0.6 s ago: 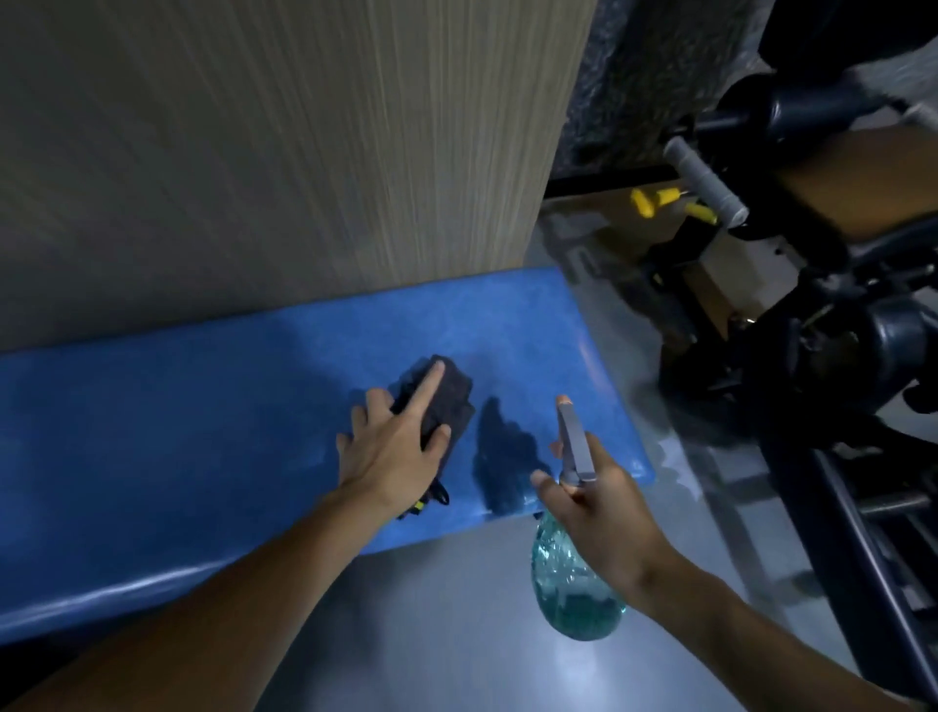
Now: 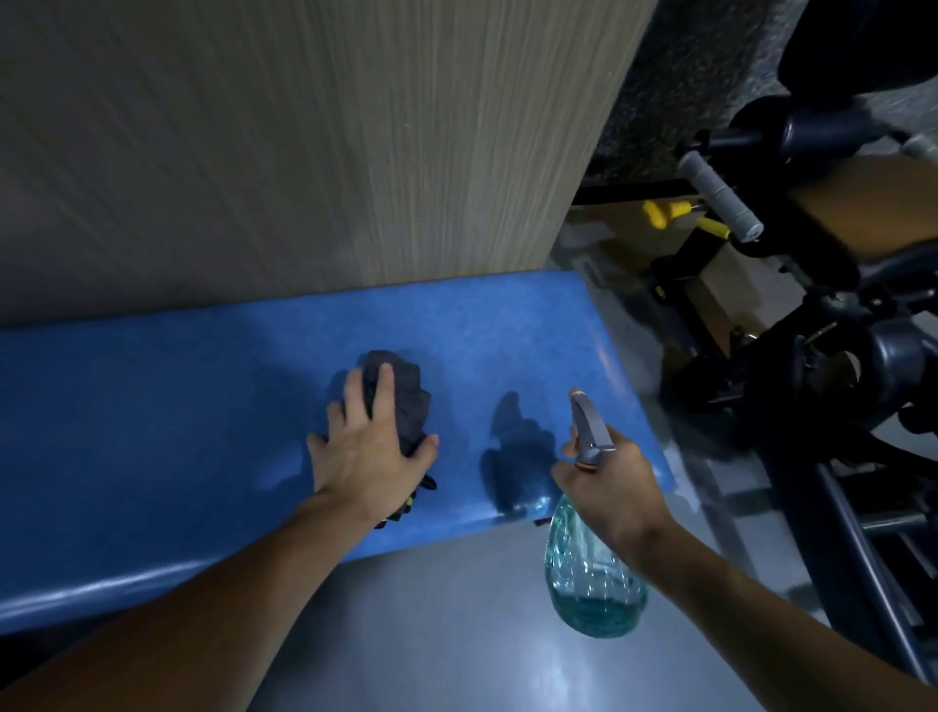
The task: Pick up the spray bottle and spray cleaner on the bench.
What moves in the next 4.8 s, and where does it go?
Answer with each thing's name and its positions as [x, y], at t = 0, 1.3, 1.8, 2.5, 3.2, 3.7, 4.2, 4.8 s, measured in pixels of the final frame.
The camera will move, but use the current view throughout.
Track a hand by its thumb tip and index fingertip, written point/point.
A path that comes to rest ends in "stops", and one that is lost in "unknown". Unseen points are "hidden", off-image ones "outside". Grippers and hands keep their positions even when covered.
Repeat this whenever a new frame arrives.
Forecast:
green translucent spray bottle: [592, 546] [233, 621] outside outside outside hidden hidden hidden
dark gray and yellow towel: [390, 429] outside outside outside outside hidden hidden hidden
left hand: [427, 430]/[384, 362] [10, 532]/outside outside outside outside unknown
right hand: [563, 466]/[566, 457] [191, 533]/[199, 496] outside outside outside unknown

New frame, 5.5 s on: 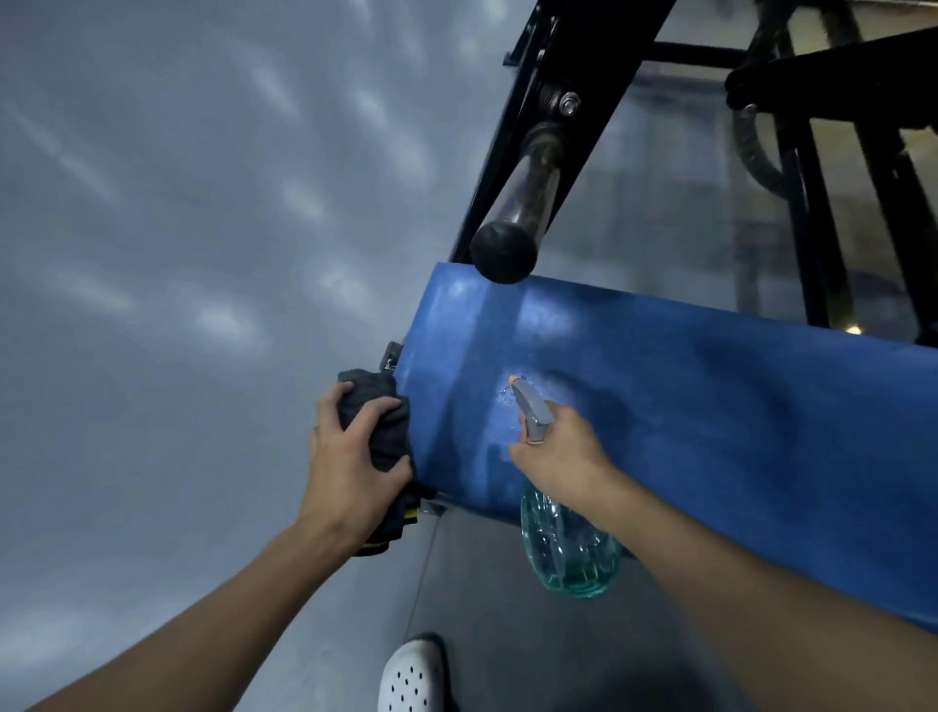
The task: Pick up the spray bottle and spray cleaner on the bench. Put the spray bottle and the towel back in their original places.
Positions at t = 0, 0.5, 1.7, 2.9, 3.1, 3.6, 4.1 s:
green translucent spray bottle: [564, 514] outside hidden hidden hidden hidden hidden
dark gray and yellow towel: [377, 457] [873, 418] hidden hidden hidden hidden hidden
left hand: [404, 463]/[401, 409] [914, 461]/outside unknown
right hand: [520, 446]/[525, 440] outside unknown

